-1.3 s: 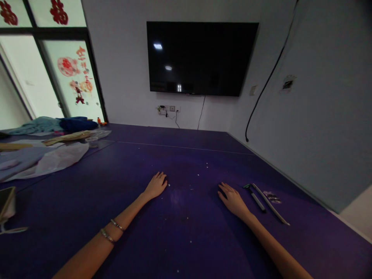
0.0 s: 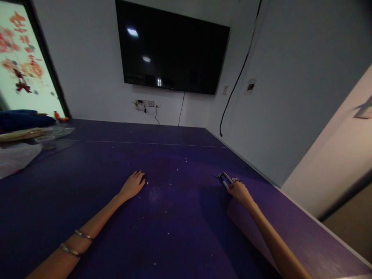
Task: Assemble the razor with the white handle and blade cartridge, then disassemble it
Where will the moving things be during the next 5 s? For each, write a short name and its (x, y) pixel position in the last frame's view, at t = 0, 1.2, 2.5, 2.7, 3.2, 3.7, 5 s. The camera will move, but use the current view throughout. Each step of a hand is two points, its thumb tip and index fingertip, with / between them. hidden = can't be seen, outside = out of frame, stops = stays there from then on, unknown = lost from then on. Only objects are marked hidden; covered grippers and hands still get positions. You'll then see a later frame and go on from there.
black and silver razor handle: (226, 184) (189, 176) (162, 181) (162, 181) (162, 179) (162, 178) (162, 181)
long white toothbrush: (230, 180) (230, 180) (234, 184) (233, 184) (217, 185) (177, 184) (175, 182)
dark razor head cartridge: (219, 175) (186, 169) (162, 171) stops
left hand: (145, 180)/(145, 175) (195, 175)/(191, 184) (167, 178)/(161, 181) (166, 180)/(161, 184) (165, 181)/(161, 184) (165, 181)/(162, 184) (157, 174)/(154, 178)
right hand: (230, 190)/(228, 191) (196, 185)/(193, 183) (232, 186)/(237, 190) (233, 187)/(237, 190) (215, 183)/(218, 189) (177, 183)/(180, 184) (219, 179)/(214, 173)

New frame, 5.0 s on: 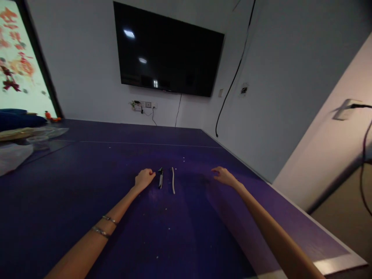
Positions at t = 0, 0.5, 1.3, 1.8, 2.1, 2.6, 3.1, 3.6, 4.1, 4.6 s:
bunch of spare blade cartridges: (233, 179) (233, 179) (233, 178) (215, 173) (190, 174) (181, 175) stops
right hand: (216, 177)/(211, 171) (239, 183)/(232, 175) (239, 183)/(231, 177) (217, 177)/(213, 171) (194, 178)/(189, 170) (183, 179)/(179, 173) (184, 178)/(181, 171) (173, 181)/(177, 184) (170, 180)/(172, 183) (181, 177)/(179, 170)

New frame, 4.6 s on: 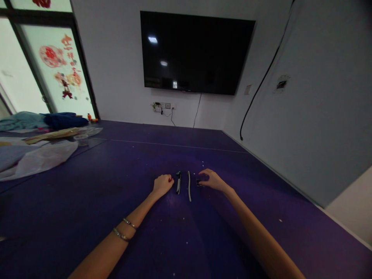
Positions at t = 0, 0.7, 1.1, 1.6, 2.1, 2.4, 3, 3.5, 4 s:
left hand: (172, 179)/(171, 183) (173, 179)/(171, 182) (168, 173)/(168, 174) (159, 173)/(158, 169) (160, 176)/(159, 170) (160, 176)/(159, 171) (160, 175)/(159, 171) (177, 177)/(175, 179) (183, 179)/(178, 179)
right hand: (200, 183)/(198, 175) (202, 183)/(200, 176) (220, 186)/(217, 182) stops

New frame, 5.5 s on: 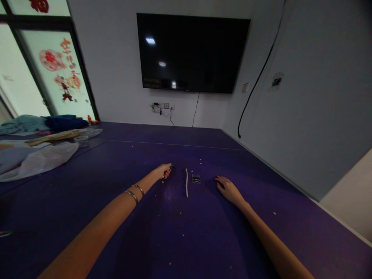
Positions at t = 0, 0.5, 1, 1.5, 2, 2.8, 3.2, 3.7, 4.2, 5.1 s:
black and silver razor handle: (168, 170) (168, 171) (168, 171) (170, 167) (177, 170) (176, 170) (169, 164) (171, 165) (174, 168) (182, 169)
long white toothbrush: (187, 183) (187, 183) (187, 183) (187, 183) (187, 183) (187, 183) (187, 183) (187, 183) (186, 182) (207, 151)
dark razor head cartridge: hidden hidden hidden hidden (181, 163) (181, 161) (175, 169) hidden hidden hidden
left hand: (171, 164)/(170, 169) (171, 165)/(170, 170) (171, 165)/(170, 170) (173, 159)/(171, 168) (179, 167)/(179, 176) (177, 165)/(179, 175) (169, 157)/(172, 167) (172, 159)/(175, 168) (175, 161)/(177, 171) (186, 166)/(185, 166)
right hand: (218, 184)/(214, 180) (218, 184)/(214, 180) (218, 184)/(214, 180) (218, 184)/(214, 180) (198, 167)/(195, 166) (184, 162)/(181, 163) (175, 170)/(174, 169) (186, 169)/(188, 171) (185, 184)/(188, 185) (217, 160)/(214, 163)

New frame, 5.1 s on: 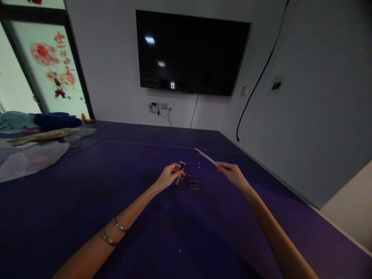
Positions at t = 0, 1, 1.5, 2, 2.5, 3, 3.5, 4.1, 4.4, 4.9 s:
black and silver razor handle: (180, 174) (181, 178) (182, 179) (183, 180) (183, 181) (184, 181) (185, 182) stops
long white toothbrush: (208, 158) (198, 164) (199, 166) (202, 167) (201, 166) (203, 169) (205, 168) (204, 169) (205, 171) (207, 173)
left hand: (184, 171)/(182, 171) (184, 181)/(182, 180) (186, 182)/(183, 181) (186, 182)/(183, 181) (187, 183)/(184, 182) (187, 183)/(185, 183) (187, 183)/(184, 182) (188, 183)/(184, 183) (189, 184)/(185, 184) (190, 185)/(186, 185)
right hand: (217, 165)/(213, 168) (209, 173)/(205, 172) (209, 174)/(204, 172) (211, 175)/(206, 172) (211, 176)/(206, 173) (211, 178)/(206, 176) (212, 177)/(207, 175) (212, 178)/(207, 176) stops

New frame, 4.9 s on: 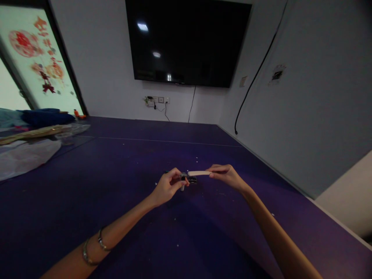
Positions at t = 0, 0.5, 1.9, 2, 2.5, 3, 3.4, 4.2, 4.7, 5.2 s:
black and silver razor handle: (183, 181) (184, 181) (183, 181) (184, 181) (176, 171) (175, 171) (177, 172) stops
long white toothbrush: (201, 173) (199, 172) (200, 172) (202, 171) (206, 151) (189, 173) (191, 183) (192, 184) (191, 189) (190, 192)
left hand: (187, 181)/(183, 181) (187, 183)/(184, 182) (188, 185)/(185, 184) (188, 185)/(184, 183) (180, 172)/(181, 175) (177, 171)/(178, 174) (179, 174)/(180, 176) stops
right hand: (210, 176)/(205, 173) (209, 176)/(204, 173) (213, 175)/(207, 171) (214, 173)/(209, 170) (208, 164)/(207, 163) (191, 181)/(187, 183) (192, 193)/(187, 195) (191, 195)/(187, 198) (191, 198)/(187, 202) (192, 199)/(186, 203)

